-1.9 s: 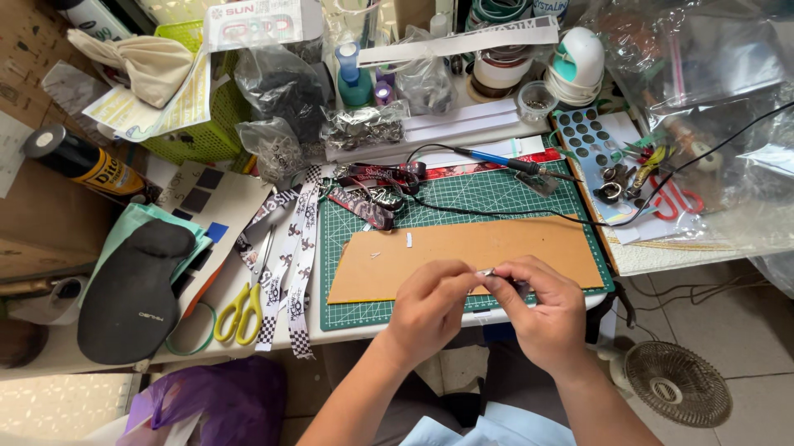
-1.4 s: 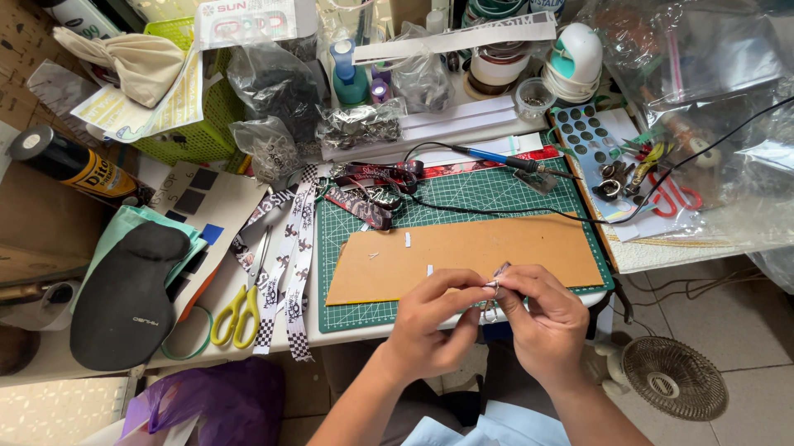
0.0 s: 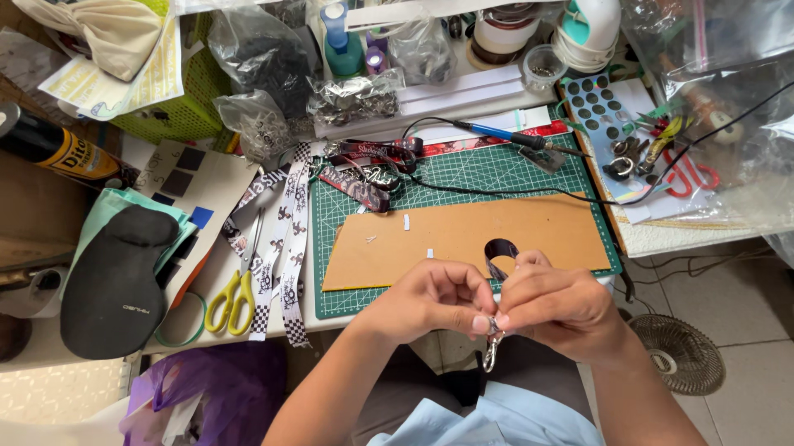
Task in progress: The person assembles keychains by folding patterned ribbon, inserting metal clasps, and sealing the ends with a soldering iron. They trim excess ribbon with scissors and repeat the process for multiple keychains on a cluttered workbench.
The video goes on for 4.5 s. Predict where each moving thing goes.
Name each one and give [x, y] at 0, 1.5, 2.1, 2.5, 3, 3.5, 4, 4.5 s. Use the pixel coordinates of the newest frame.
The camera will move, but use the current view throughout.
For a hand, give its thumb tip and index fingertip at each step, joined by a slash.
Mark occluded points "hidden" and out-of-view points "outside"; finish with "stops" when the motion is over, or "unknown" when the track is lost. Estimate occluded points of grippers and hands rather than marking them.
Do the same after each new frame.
dark red patterned ribbon: [500, 258] [535, 296] [521, 296] [540, 293] [527, 285] [478, 250] [492, 244] [447, 265]
metal swivel clasp: [491, 347] [482, 293] [489, 290] [485, 287] [475, 276] [502, 199] [508, 214] hidden
left hand: [481, 323]/[488, 308] [478, 300]/[487, 290] [497, 323]/[509, 288] [491, 298]/[497, 287] [492, 287]/[483, 260] [473, 208]/[472, 160] [492, 228]/[494, 221] [495, 256]/[497, 233]
right hand: [506, 334]/[505, 329] [502, 298]/[510, 286] [510, 305]/[512, 267] [509, 304]/[514, 281] [503, 288]/[498, 266] [504, 225]/[494, 216] [507, 236]/[508, 221] [503, 256]/[502, 249]

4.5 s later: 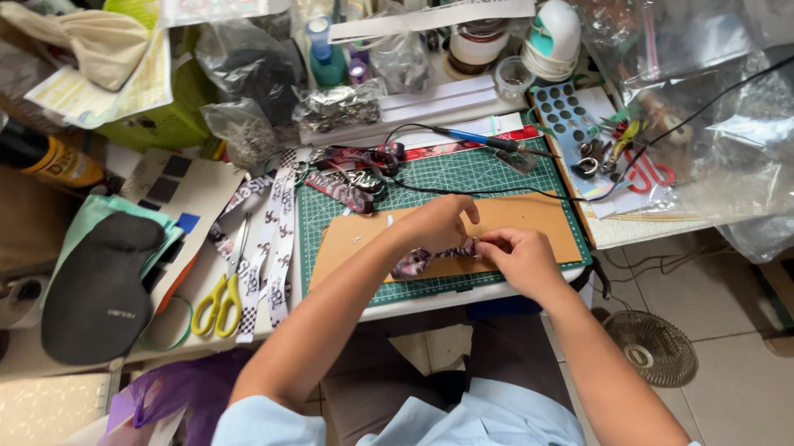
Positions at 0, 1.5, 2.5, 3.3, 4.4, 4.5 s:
dark red patterned ribbon: [428, 256] [450, 219] stops
left hand: [472, 246]/[473, 225] [480, 224]/[480, 218] [482, 221]/[478, 217] [481, 227]/[474, 225] [430, 235]/[428, 227] [417, 227]/[417, 214]
right hand: [480, 246]/[479, 240] [500, 227]/[492, 216] [505, 223]/[488, 212] [503, 229]/[490, 219] stops

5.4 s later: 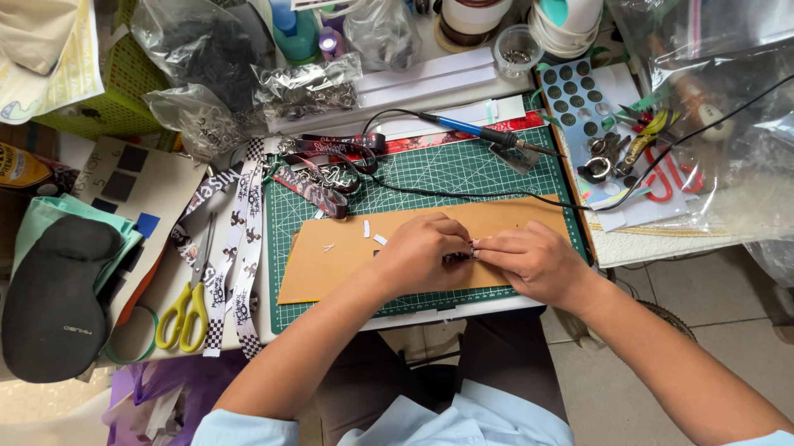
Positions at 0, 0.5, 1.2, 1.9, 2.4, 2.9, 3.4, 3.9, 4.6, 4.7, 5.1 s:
dark red patterned ribbon: [449, 256] [381, 260] [421, 252] [413, 255] [373, 263] [373, 263] [415, 257] [420, 258] [431, 258] [435, 258] [439, 256]
left hand: [461, 263]/[465, 254] [462, 261]/[463, 252] [452, 267]/[456, 256] [444, 270]/[452, 257] [459, 278]/[451, 266] [455, 264]/[448, 264] [457, 267]/[452, 261] [454, 272]/[456, 260] [473, 164]/[469, 180] [482, 135]/[479, 155] [475, 120]/[470, 131]

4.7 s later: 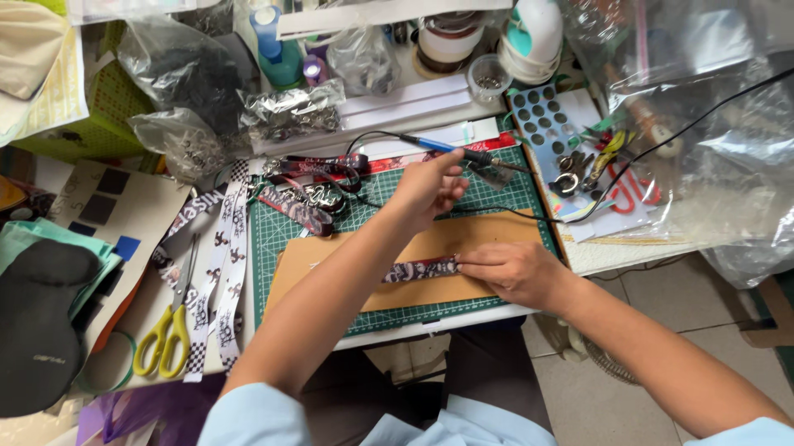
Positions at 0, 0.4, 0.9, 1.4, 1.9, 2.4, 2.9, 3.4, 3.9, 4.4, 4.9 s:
dark red patterned ribbon: [418, 269] [422, 267] [414, 269] [432, 266] [432, 265] [452, 263] [440, 264] [428, 265] [416, 266] [422, 263] [368, 273]
blue-handled soldering iron: [460, 152] [450, 142] [378, 232] [397, 241] [398, 238] [428, 231] [473, 229] [467, 231] [394, 128] [459, 135] [455, 140]
left hand: [458, 153]/[457, 172] [452, 140]/[448, 150] [398, 236]/[401, 229] [419, 249]/[420, 242] [419, 247]/[420, 240] [448, 253]/[439, 243] [479, 242]/[457, 243] [474, 249]/[447, 252] [402, 121]/[405, 148] [461, 131]/[461, 161] [451, 284]/[453, 271]

